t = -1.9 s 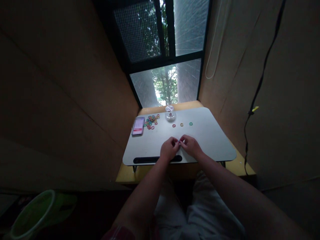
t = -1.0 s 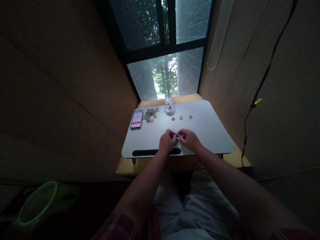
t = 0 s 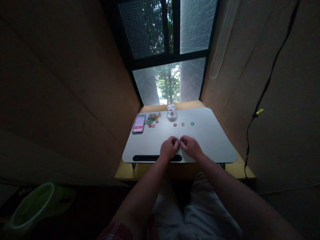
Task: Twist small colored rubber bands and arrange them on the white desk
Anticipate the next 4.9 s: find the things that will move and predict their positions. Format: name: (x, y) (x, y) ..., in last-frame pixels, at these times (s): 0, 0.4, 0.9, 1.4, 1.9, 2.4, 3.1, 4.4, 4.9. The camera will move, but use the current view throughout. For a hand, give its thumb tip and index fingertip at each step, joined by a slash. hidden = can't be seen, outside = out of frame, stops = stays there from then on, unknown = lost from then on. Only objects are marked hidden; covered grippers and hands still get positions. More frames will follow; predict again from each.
blue-purple rubber band: (179, 141) (180, 141) (179, 141) (179, 139) (179, 141) (179, 140) (194, 137) (180, 141) (181, 142)
right hand: (181, 142)/(181, 144) (182, 142)/(181, 143) (180, 142)/(180, 143) (182, 141)/(181, 142) (182, 141)/(182, 142) (181, 142)/(181, 143) (194, 136)/(197, 138) (183, 144)/(181, 141) (184, 144)/(183, 143)

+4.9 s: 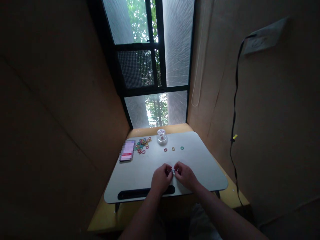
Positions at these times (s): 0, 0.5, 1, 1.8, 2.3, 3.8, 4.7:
blue-purple rubber band: (174, 170) (172, 169) (172, 169) (195, 146) (193, 145) stops
right hand: (177, 172)/(175, 170) (175, 171)/(173, 170) (176, 171)/(176, 173) (195, 147)/(196, 148) (193, 146)/(194, 147) stops

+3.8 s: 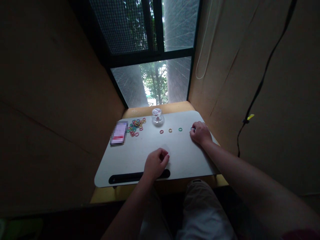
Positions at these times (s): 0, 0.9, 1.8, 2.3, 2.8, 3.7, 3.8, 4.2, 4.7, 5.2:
left hand: (168, 156)/(167, 155) (168, 156)/(167, 156) (167, 156)/(166, 155) (161, 152)/(153, 142) (151, 144)/(145, 137) (137, 133)/(134, 127) (137, 133)/(134, 128) (135, 132)/(134, 128) unknown
right hand: (193, 129)/(193, 128) (193, 129)/(192, 129) (179, 151)/(182, 152) stops

